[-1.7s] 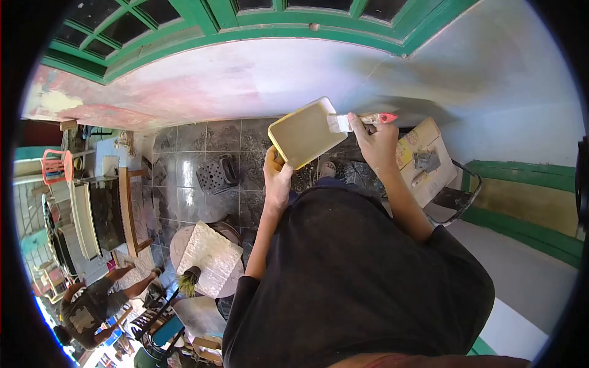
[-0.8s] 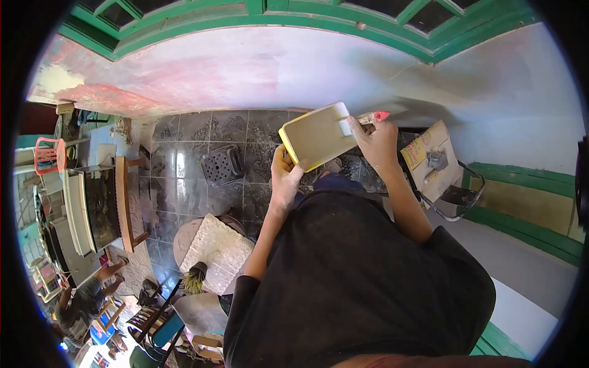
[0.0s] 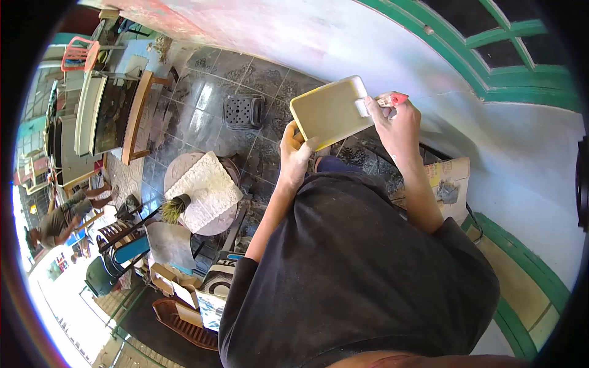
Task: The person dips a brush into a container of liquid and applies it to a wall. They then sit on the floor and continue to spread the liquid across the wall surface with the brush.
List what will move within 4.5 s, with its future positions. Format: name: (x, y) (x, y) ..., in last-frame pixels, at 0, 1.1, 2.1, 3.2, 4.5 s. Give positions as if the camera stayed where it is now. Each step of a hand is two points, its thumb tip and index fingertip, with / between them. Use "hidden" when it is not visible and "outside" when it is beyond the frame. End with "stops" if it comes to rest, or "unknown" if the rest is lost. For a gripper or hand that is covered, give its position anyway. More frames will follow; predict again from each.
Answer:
yellow rectangular plastic container: (331, 113) (298, 116) (301, 117) (291, 109) (229, 43)
paintbrush with red-tipped handle: (380, 102) (348, 116) (346, 112) (336, 101) (260, 39)
left hand: (318, 136)/(309, 118) (276, 135)/(276, 119) (283, 139)/(281, 124) (271, 129)/(270, 117) (205, 52)/(220, 46)
right hand: (369, 101)/(377, 103) (334, 112)/(345, 121) (332, 110)/(347, 118) (324, 99)/(337, 108) (247, 34)/(257, 44)

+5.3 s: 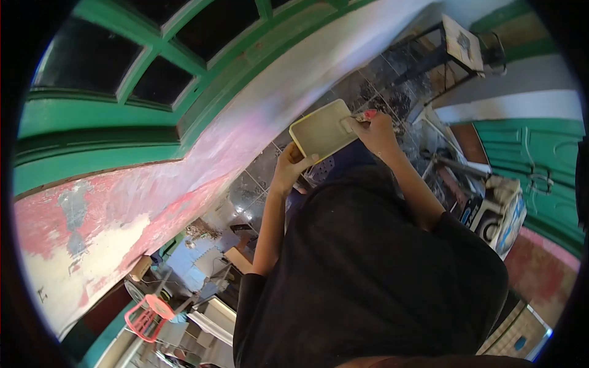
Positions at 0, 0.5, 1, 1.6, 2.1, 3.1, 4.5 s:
yellow rectangular plastic container: (323, 132) (301, 158) (317, 128) (280, 174) (288, 178) (269, 200) (328, 142)
paintbrush with red-tipped handle: (359, 118) (338, 147) (352, 112) (316, 160) (319, 162) (294, 192) (350, 143)
left hand: (315, 155)/(310, 141) (290, 181)/(289, 167) (311, 151)/(305, 138) (270, 197)/(270, 180) (282, 203)/(280, 186) (262, 223)/(262, 207) (319, 157)/(319, 150)
right hand: (347, 122)/(358, 125) (325, 151)/(336, 152) (341, 116)/(348, 119) (306, 164)/(314, 159) (310, 167)/(316, 161) (283, 195)/(291, 192) (345, 139)/(349, 142)

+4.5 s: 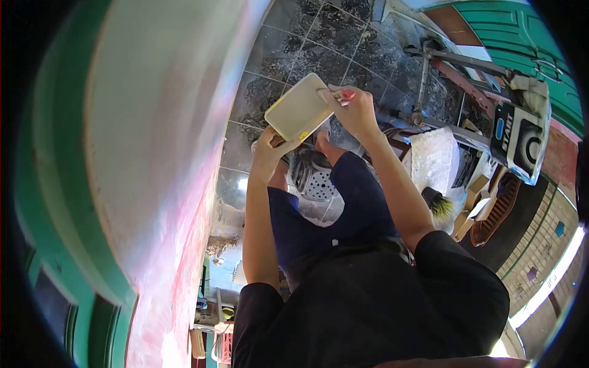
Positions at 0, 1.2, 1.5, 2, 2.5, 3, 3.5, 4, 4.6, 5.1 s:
yellow rectangular plastic container: (299, 109) (286, 99) (287, 100) (285, 102) (273, 123) (261, 129) (255, 131) (260, 146) (242, 166) (237, 176)
paintbrush with red-tipped handle: (337, 96) (299, 82) (302, 85) (302, 81) (286, 109) (264, 124) (253, 129) (259, 132) (241, 156) (236, 174)
left hand: (298, 140)/(292, 125) (292, 119)/(285, 109) (293, 122)/(283, 111) (290, 121)/(286, 111) (278, 138)/(274, 127) (273, 146)/(266, 133) (270, 149)/(258, 136) (274, 161)/(262, 149) (257, 177)/(247, 166) (250, 184)/(243, 176)
right hand: (325, 94)/(331, 93) (296, 85)/(292, 80) (299, 89)/(295, 83) (300, 87)/(303, 81) (285, 115)/(294, 109) (261, 131)/(267, 121) (250, 136)/(252, 127) (258, 140)/(265, 129) (243, 162)/(245, 151) (237, 181)/(239, 169)

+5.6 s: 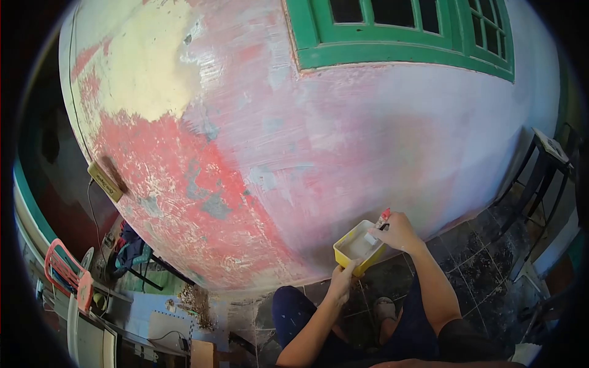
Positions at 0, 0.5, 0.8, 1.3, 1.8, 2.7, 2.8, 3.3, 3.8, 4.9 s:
yellow rectangular plastic container: (360, 247) (356, 254) (366, 263) (371, 277) (374, 265) (377, 254) (376, 253) (373, 247) stops
paintbrush with red-tipped handle: (379, 224) (379, 233) (381, 243) (381, 256) (392, 246) (410, 226) (408, 224) (408, 220) (414, 216) (416, 217)
left hand: (359, 260)/(358, 260) (356, 268)/(355, 267) (363, 278)/(361, 275) (362, 288)/(362, 283) (366, 277)/(367, 277) (367, 264)/(370, 264) (367, 263)/(370, 262) (365, 259)/(368, 257) stops
right hand: (371, 230)/(381, 230) (371, 239)/(379, 237) (374, 250)/(385, 247) (375, 260)/(387, 259) (385, 250)/(393, 251) (402, 227)/(405, 231) (406, 219)/(408, 226) (401, 221)/(406, 226) (411, 209)/(414, 216) (413, 211)/(415, 218)

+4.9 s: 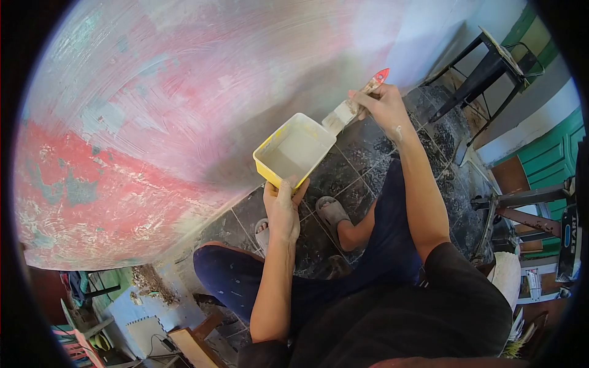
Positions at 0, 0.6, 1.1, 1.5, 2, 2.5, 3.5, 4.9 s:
yellow rectangular plastic container: (294, 152) (292, 153) (291, 158) (287, 162) (290, 160) (289, 158) (280, 170) (296, 162)
paintbrush with red-tipped handle: (356, 100) (354, 95) (350, 25) outside hidden hidden hidden outside
left hand: (288, 174)/(288, 167) (281, 174)/(285, 167) (280, 176)/(284, 171) (277, 182)/(282, 176) (282, 181)/(287, 175) stops
right hand: (351, 93)/(354, 101) (355, 84)/(358, 93) (354, 19)/(349, 18) unknown

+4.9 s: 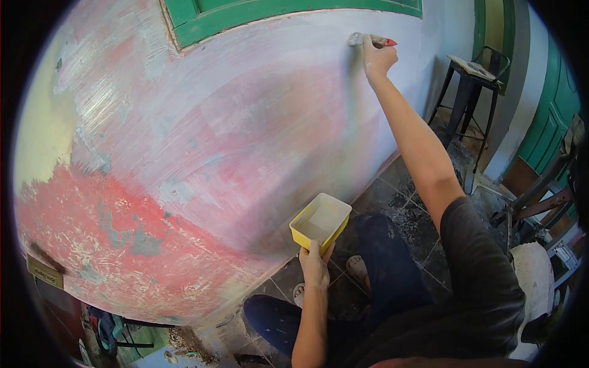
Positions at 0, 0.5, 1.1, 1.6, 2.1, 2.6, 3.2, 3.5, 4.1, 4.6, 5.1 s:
yellow rectangular plastic container: (320, 223) (311, 234) (311, 226) (309, 227) (301, 238) (303, 229) (282, 231) (277, 232) (266, 257) (249, 264) (249, 264)
paintbrush with red-tipped handle: (372, 40) (187, 175) (274, 91) (326, 81) (204, 198) (336, 116) (296, 157) (299, 158) (264, 218) (252, 236) (255, 237)
left hand: (314, 238)/(317, 234) (316, 236)/(319, 232) (306, 241)/(310, 238) (305, 243)/(308, 240) (304, 242)/(306, 238) (302, 244)/(304, 239) (285, 247)/(284, 242) (281, 251)/(278, 245) (272, 274)/(267, 267) (258, 283)/(254, 277) (259, 280)/(253, 275)
right hand: (362, 34)/(364, 39) (179, 179)/(170, 176) (265, 86)/(271, 97) (316, 80)/(318, 80) (198, 198)/(193, 199) (322, 111)/(324, 106) (281, 157)/(284, 155) (285, 156)/(291, 150) (259, 222)/(262, 219) (250, 242)/(255, 235) (254, 245)/(259, 236)

